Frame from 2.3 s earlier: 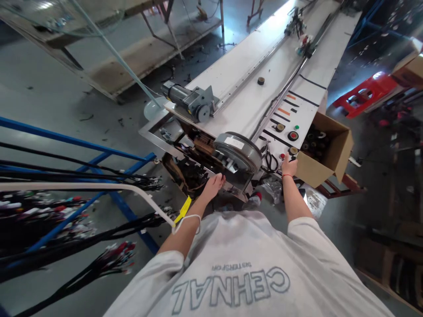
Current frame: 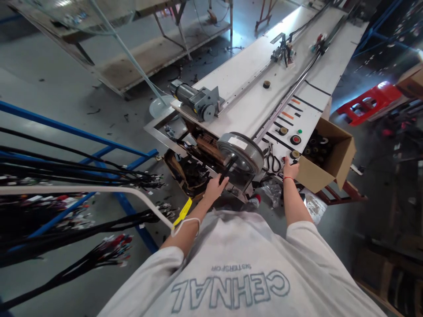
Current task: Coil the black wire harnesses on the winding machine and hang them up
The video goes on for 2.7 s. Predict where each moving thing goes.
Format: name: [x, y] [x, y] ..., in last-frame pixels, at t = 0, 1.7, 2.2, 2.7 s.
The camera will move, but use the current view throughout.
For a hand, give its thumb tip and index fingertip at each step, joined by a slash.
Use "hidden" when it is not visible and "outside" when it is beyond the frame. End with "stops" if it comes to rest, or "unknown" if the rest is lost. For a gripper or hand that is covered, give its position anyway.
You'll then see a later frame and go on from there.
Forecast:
black wire harness: [266, 121] hidden hidden [217, 182]

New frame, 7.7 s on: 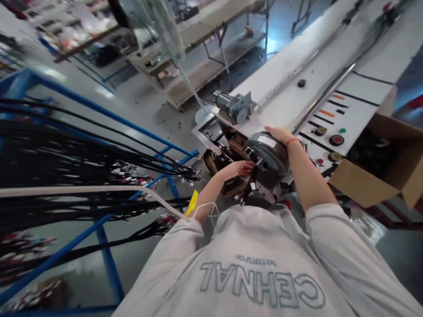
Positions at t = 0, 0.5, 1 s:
black wire harness: [253, 167] [263, 166] [253, 157]
black-handled scissors: hidden [302, 161] [274, 190]
left hand: [246, 161]/[251, 166] [262, 169]/[256, 170] [253, 159]/[251, 160]

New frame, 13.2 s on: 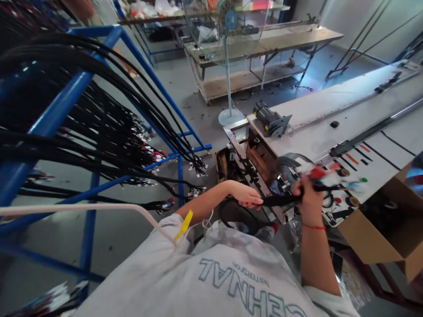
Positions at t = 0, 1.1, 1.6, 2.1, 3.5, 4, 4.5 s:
black wire harness: [278, 201] [275, 181] [275, 176] [277, 181] hidden [292, 155] hidden
gray sliding clamp bar: [357, 139] [357, 139] [357, 139] [357, 139] [357, 139] [320, 158] [324, 154]
left hand: [268, 207]/[259, 211] [275, 182]/[272, 187] [275, 174]/[274, 179] [276, 183]/[274, 185] unknown

